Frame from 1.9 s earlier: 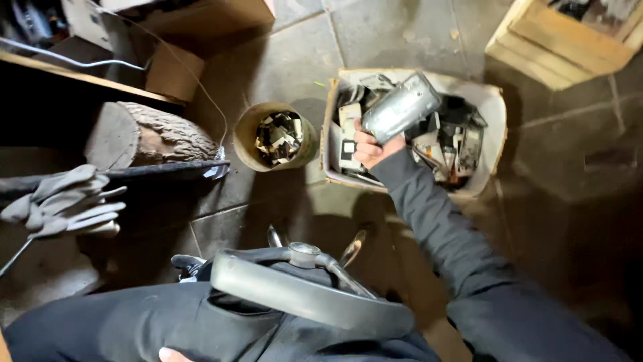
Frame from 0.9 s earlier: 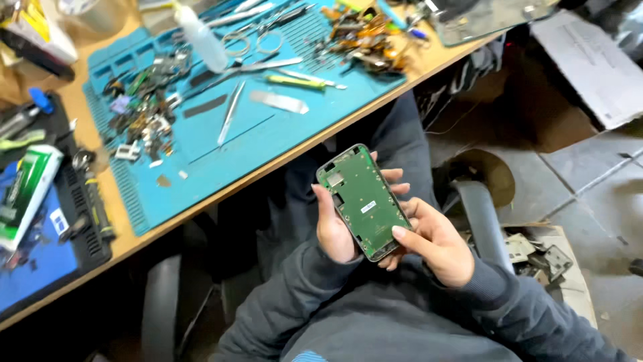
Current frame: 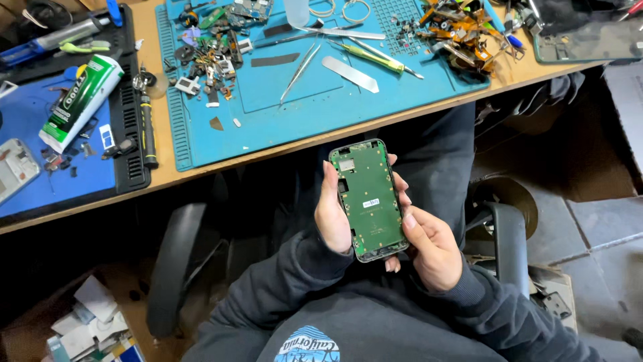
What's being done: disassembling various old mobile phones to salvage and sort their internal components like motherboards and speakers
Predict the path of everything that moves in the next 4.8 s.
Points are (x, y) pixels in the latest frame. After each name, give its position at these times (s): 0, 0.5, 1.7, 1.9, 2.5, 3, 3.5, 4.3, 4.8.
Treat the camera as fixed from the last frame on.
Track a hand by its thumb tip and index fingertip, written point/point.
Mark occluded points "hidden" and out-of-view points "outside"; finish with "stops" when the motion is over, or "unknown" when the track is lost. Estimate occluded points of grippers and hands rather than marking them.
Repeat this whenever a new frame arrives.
dark grey phone housing: (369, 201) (359, 196) (381, 208) (379, 204) (390, 220) (387, 237) (385, 238) (392, 245) (387, 254)
green motherboard: (369, 199) (359, 195) (382, 207) (379, 204) (389, 222) (386, 242) (384, 243) (391, 251) (386, 259)
left hand: (326, 164)/(396, 157) (313, 162)/(381, 152) (350, 179)/(411, 173) (351, 177)/(413, 179) (387, 197)/(413, 214) (389, 214)/(420, 223) (371, 207)/(365, 240) (394, 222)/(375, 243) (387, 219)/(370, 244)
right hand: (411, 221)/(389, 226) (389, 257)/(374, 237) (388, 256)/(395, 213) (385, 249)/(396, 230) (368, 253)/(414, 180) (403, 219)/(405, 203) (411, 213)/(409, 229) (410, 227)/(413, 243) (405, 231)/(409, 248)

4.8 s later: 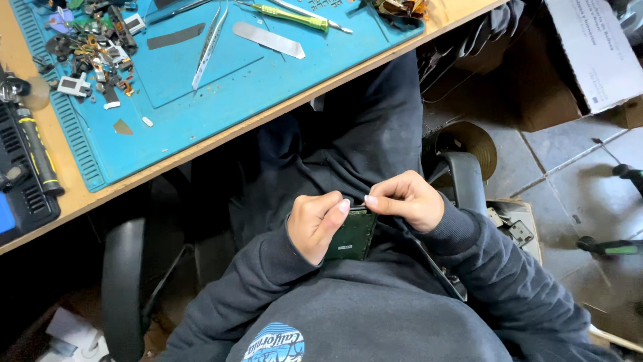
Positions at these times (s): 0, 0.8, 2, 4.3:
dark grey phone housing: (352, 230) (344, 220) (338, 185) (314, 176)
green motherboard: (351, 236) (344, 225) (365, 200) hidden
left hand: (344, 196)/(331, 225) (339, 180)/(327, 210) (331, 152)/(363, 173) (287, 151)/(359, 172)
right hand: (366, 202)/(374, 218) (359, 200)/(364, 191) (385, 190)/(388, 175) outside

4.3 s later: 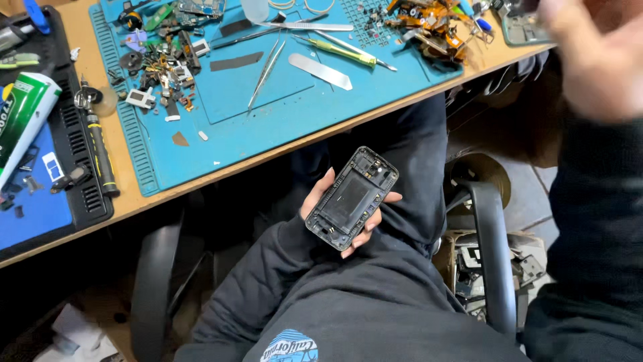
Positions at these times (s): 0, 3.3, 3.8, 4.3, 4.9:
dark grey phone housing: (352, 198) (502, 307) (502, 307) (502, 307) hidden
opened phone with teal circuit board: hidden hidden (480, 357) (490, 282) outside
right hand: (512, 40)/(519, 17) (466, 336)/(471, 334) (483, 359)/outside (477, 289)/(488, 291) outside/(631, 276)

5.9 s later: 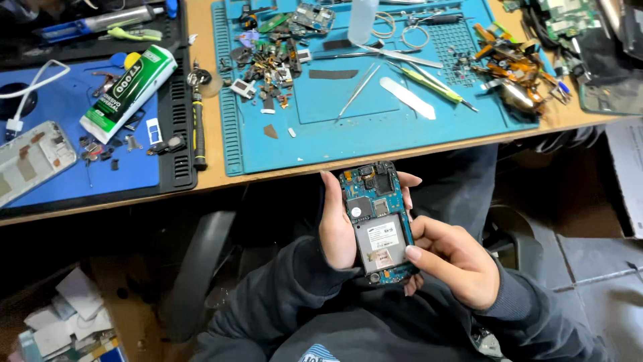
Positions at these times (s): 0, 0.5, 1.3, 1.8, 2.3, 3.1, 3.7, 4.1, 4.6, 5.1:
opened phone with teal circuit board: (377, 221) (350, 205) (333, 135) (346, 136) (346, 140) (346, 141) (348, 141) (354, 139) (347, 139) (349, 141)
yellow-green precision screwdriver: (432, 84) (432, 84) (421, 99) (493, 77) (423, 96) (402, 107) (386, 111) (387, 113) (388, 119) (388, 124)
left hand: (323, 173)/(414, 182) (300, 151)/(380, 166) (358, 127)/(342, 112) (356, 143)/(361, 102) (356, 174)/(356, 111) (357, 173)/(355, 112) (359, 172)/(354, 114) (361, 184)/(358, 115) (366, 155)/(368, 145) (365, 156)/(364, 150)
right hand: (409, 250)/(406, 256) (409, 197)/(405, 190) (421, 104)/(436, 101) (488, 78)/(501, 67) (424, 100)/(456, 75) (403, 114)/(432, 83) (385, 117)/(394, 94) (387, 117)/(389, 100) (381, 131)/(394, 99) (385, 122)/(397, 102)

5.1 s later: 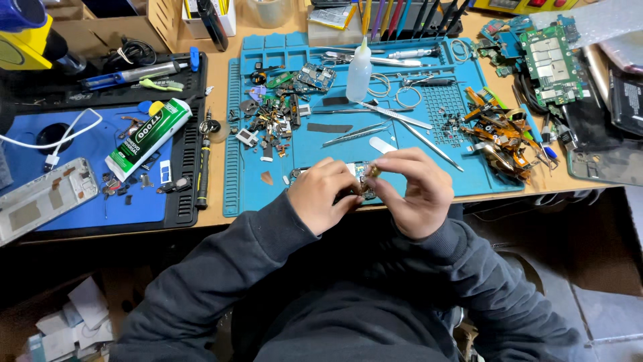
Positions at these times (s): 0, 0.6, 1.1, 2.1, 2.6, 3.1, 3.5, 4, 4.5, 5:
yellow-green precision screwdriver: (369, 179) (372, 175) (376, 168) outside (631, 144) (411, 135) (362, 156) (312, 152) stops
left hand: (356, 199)/(356, 194) (356, 199)/(353, 194) (356, 200)/(353, 195) (426, 125)/(439, 116) (384, 129)/(377, 118) (307, 210)/(286, 151) (306, 206)/(283, 149) (305, 203)/(282, 151) (306, 205)/(295, 186) (307, 207)/(296, 181)
right hand: (368, 176)/(378, 161) (369, 178)/(380, 158) (368, 176)/(377, 148) outside (637, 135)/outside (433, 133)/(459, 126) (375, 149)/(396, 133) (316, 147)/(325, 127) (316, 150)/(325, 129) (311, 153)/(320, 132)

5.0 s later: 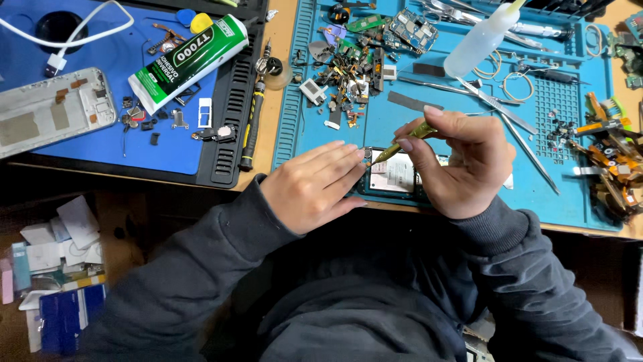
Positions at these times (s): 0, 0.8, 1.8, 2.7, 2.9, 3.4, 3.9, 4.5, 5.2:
opened phone with teal circuit board: (404, 175) (402, 175) (398, 181) (398, 177) (400, 176) (400, 178) (403, 179) (410, 180) (419, 181)
yellow-green precision screwdriver: (402, 143) (385, 143) (389, 146) (395, 142) (397, 142) (401, 144) (423, 143) outside (576, 179)
left hand: (367, 199)/(363, 166) (365, 204)/(361, 147) (394, 178)/(378, 159) (391, 174)/(368, 159) (386, 192)/(370, 157) (362, 172)/(358, 169) (368, 166)/(359, 165) (569, 155)/(561, 140) (454, 137)/(448, 119)
right hand: (402, 139)/(432, 119) (391, 140)/(388, 113) (384, 140)/(392, 117) (381, 147)/(400, 119) (383, 151)/(402, 117) (393, 145)/(403, 110) (417, 143)/(449, 106) outside (581, 185)/(600, 190)

